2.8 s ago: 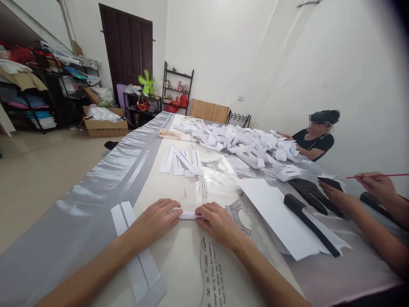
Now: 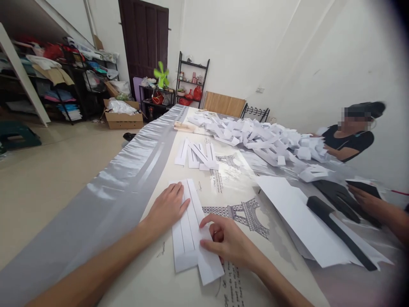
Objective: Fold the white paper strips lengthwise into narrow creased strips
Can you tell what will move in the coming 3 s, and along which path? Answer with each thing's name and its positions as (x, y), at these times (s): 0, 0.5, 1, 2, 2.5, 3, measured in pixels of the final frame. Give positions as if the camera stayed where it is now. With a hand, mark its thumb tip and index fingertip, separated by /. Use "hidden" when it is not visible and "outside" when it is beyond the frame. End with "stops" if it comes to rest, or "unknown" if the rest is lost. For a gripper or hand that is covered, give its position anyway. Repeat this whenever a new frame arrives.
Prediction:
white folded paper strip: (200, 229) (196, 226) (196, 221) (196, 217) stops
right hand: (203, 243)/(202, 232) (214, 260)/(199, 250) (198, 263)/(198, 267) (196, 249)/(194, 241) (199, 248)/(199, 257) (203, 279)/(190, 254)

